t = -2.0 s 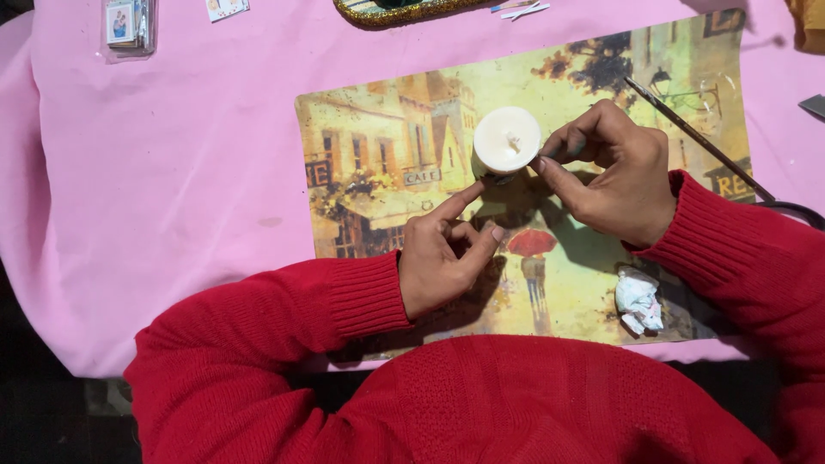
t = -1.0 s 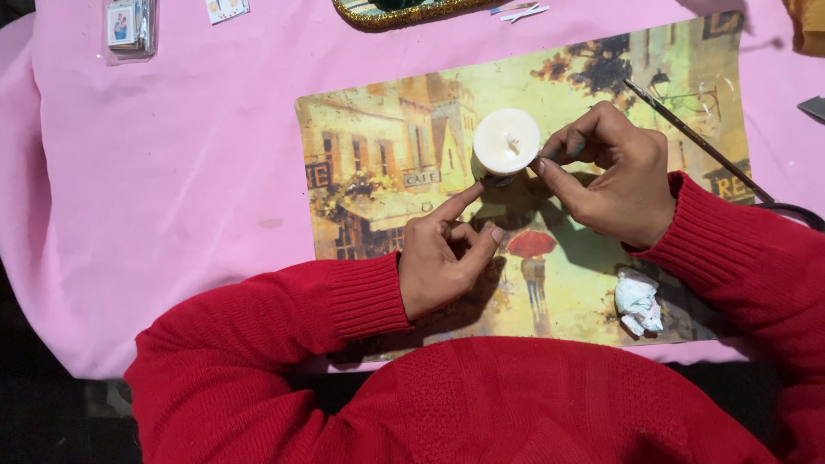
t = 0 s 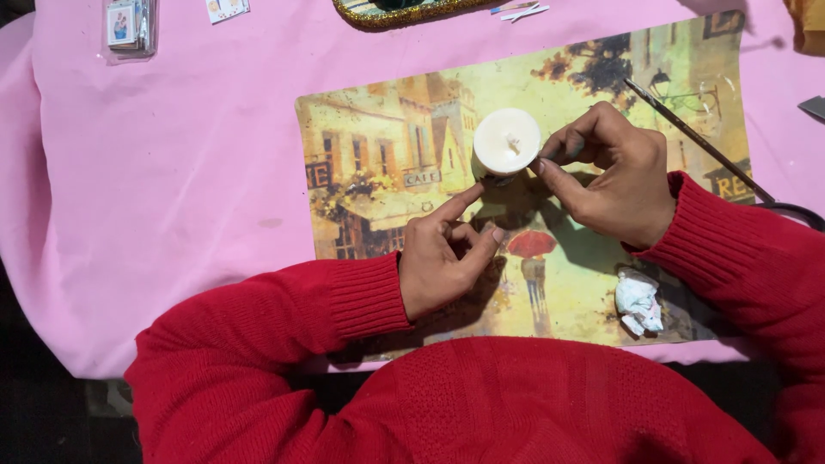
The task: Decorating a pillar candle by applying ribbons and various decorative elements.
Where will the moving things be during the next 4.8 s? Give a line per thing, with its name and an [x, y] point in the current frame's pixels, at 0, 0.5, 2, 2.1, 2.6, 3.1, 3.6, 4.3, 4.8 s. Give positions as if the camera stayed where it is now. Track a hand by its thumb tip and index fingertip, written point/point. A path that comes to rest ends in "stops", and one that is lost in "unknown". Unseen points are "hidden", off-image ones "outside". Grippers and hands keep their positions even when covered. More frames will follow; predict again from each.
right hand: [537, 160]/[568, 153] [536, 161]/[566, 151] [536, 161]/[567, 153] [537, 161]/[569, 154] [536, 161]/[567, 154] [536, 162]/[568, 155] [537, 160]/[567, 153] [550, 144]/[580, 145] [564, 127]/[586, 134]

